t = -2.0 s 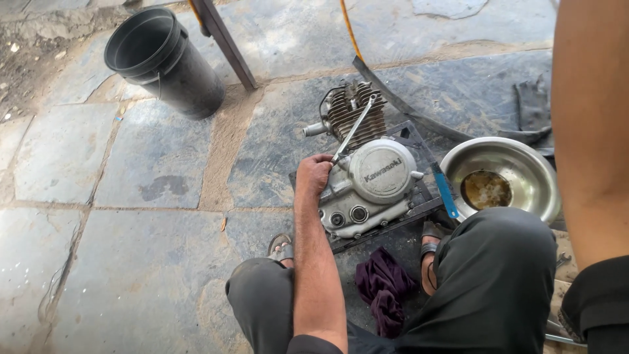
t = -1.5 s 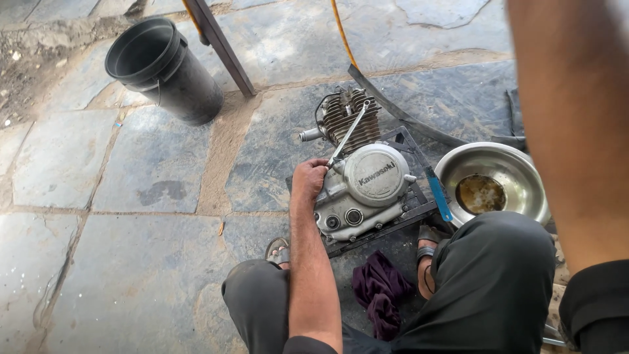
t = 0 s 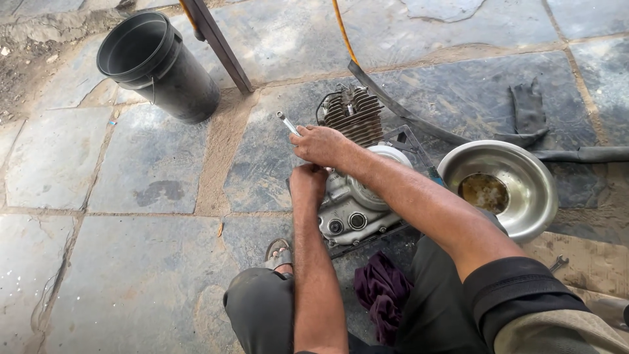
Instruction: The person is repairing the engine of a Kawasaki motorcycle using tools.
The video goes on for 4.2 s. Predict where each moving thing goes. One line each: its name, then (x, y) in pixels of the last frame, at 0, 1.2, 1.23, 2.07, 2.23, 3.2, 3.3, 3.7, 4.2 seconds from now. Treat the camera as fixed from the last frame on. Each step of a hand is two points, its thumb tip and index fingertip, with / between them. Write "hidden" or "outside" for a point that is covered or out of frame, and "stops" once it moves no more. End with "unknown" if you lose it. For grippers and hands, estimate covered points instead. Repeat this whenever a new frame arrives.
silver ring spanner: (300, 140) (356, 135) (355, 135) (356, 140) (357, 139) (338, 130) (337, 130) (330, 129) (324, 136)
left hand: (326, 169)/(323, 170) (329, 170)/(330, 165) (329, 170)/(331, 164) (332, 169)/(332, 165) (333, 170)/(334, 167) (329, 171)/(336, 167) (329, 171)/(335, 168) (325, 168)/(330, 162) (322, 169)/(327, 162)
right hand: (309, 151)/(306, 149) (345, 154)/(343, 147) stops

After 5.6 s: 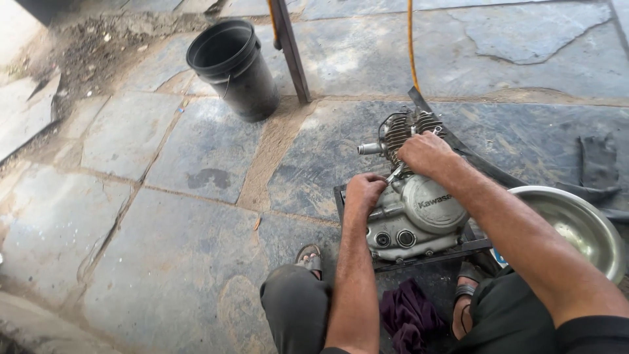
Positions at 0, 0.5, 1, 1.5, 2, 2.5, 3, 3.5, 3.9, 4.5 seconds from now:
silver ring spanner: (413, 155) (386, 148) (414, 161) (365, 153) (410, 159) (359, 151) (413, 160) (353, 154) (403, 157) (386, 156)
left hand: (383, 185)/(386, 181) (379, 186)/(380, 182) (381, 185)/(384, 181) (378, 186)/(375, 189) (381, 183)/(381, 180) (382, 184)/(375, 189) (381, 187)/(386, 183) (377, 185)/(374, 192) (381, 183)/(381, 179) (378, 186)/(377, 185)
right hand: (408, 161)/(407, 164) (391, 150)/(386, 148) (404, 164)/(402, 164) (375, 171)/(370, 168) (400, 171)/(399, 164) (371, 175)/(365, 172) (407, 169)/(406, 165) (371, 171)/(364, 168) (399, 162)/(399, 160) (385, 166)/(383, 163)

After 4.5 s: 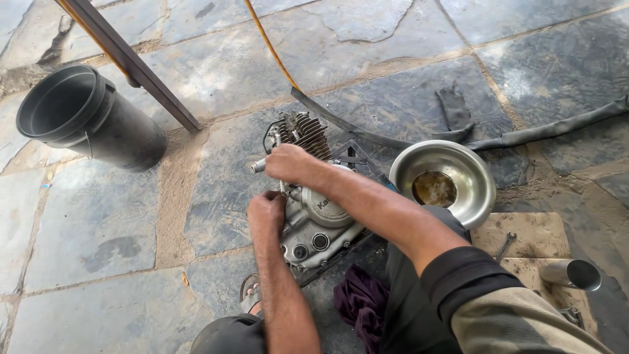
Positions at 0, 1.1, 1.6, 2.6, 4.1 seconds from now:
silver ring spanner: (281, 164) (247, 175) (286, 167) (286, 160) (268, 160)
right hand: (286, 173)/(283, 171) (263, 184)/(259, 182) (249, 134)/(223, 119) (294, 165)/(279, 167) (280, 183)/(280, 179)

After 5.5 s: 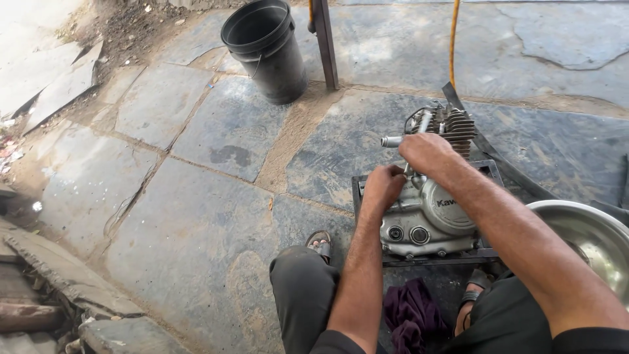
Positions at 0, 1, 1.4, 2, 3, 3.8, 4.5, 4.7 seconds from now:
silver ring spanner: (416, 144) (400, 146) (440, 161) (404, 146) (435, 160) (411, 144) (437, 158) (433, 149)
right hand: (416, 161)/(412, 157) (407, 169)/(398, 165) (426, 168)/(423, 165) (406, 165)/(401, 166) (418, 162)/(417, 162) (408, 165)/(402, 165) (421, 165)/(418, 165) (420, 162)/(416, 164)

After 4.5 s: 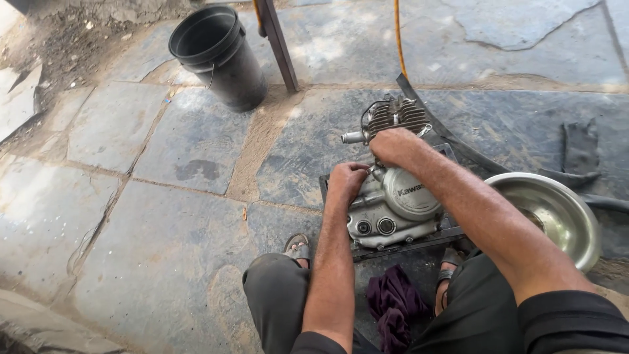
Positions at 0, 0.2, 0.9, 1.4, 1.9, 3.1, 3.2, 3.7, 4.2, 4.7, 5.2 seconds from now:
silver ring spanner: (399, 148) (394, 139) (413, 148) (366, 138) (409, 147) (394, 140) (380, 137) (370, 139) (394, 140) (387, 142) (380, 138)
right hand: (385, 157)/(383, 157) (383, 154)/(381, 156) (399, 158)/(397, 155) (376, 159)/(368, 154) (399, 159)/(392, 159) (393, 152)/(382, 153) (382, 155)/(370, 152) (372, 164)/(364, 161) (391, 154)/(387, 154) (380, 157)/(376, 157) (382, 153)/(380, 150)

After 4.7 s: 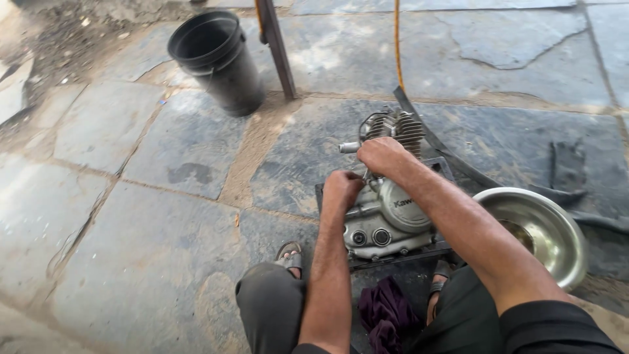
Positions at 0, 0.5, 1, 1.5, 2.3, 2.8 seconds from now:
silver ring spanner: (378, 149) (372, 145) (394, 164) (400, 164) (379, 148) (366, 152)
right hand: (372, 163)/(368, 163) (374, 160)/(371, 157) (372, 165)/(376, 161) (399, 170)/(392, 173) (365, 160)/(374, 160) (337, 164)/(358, 162)

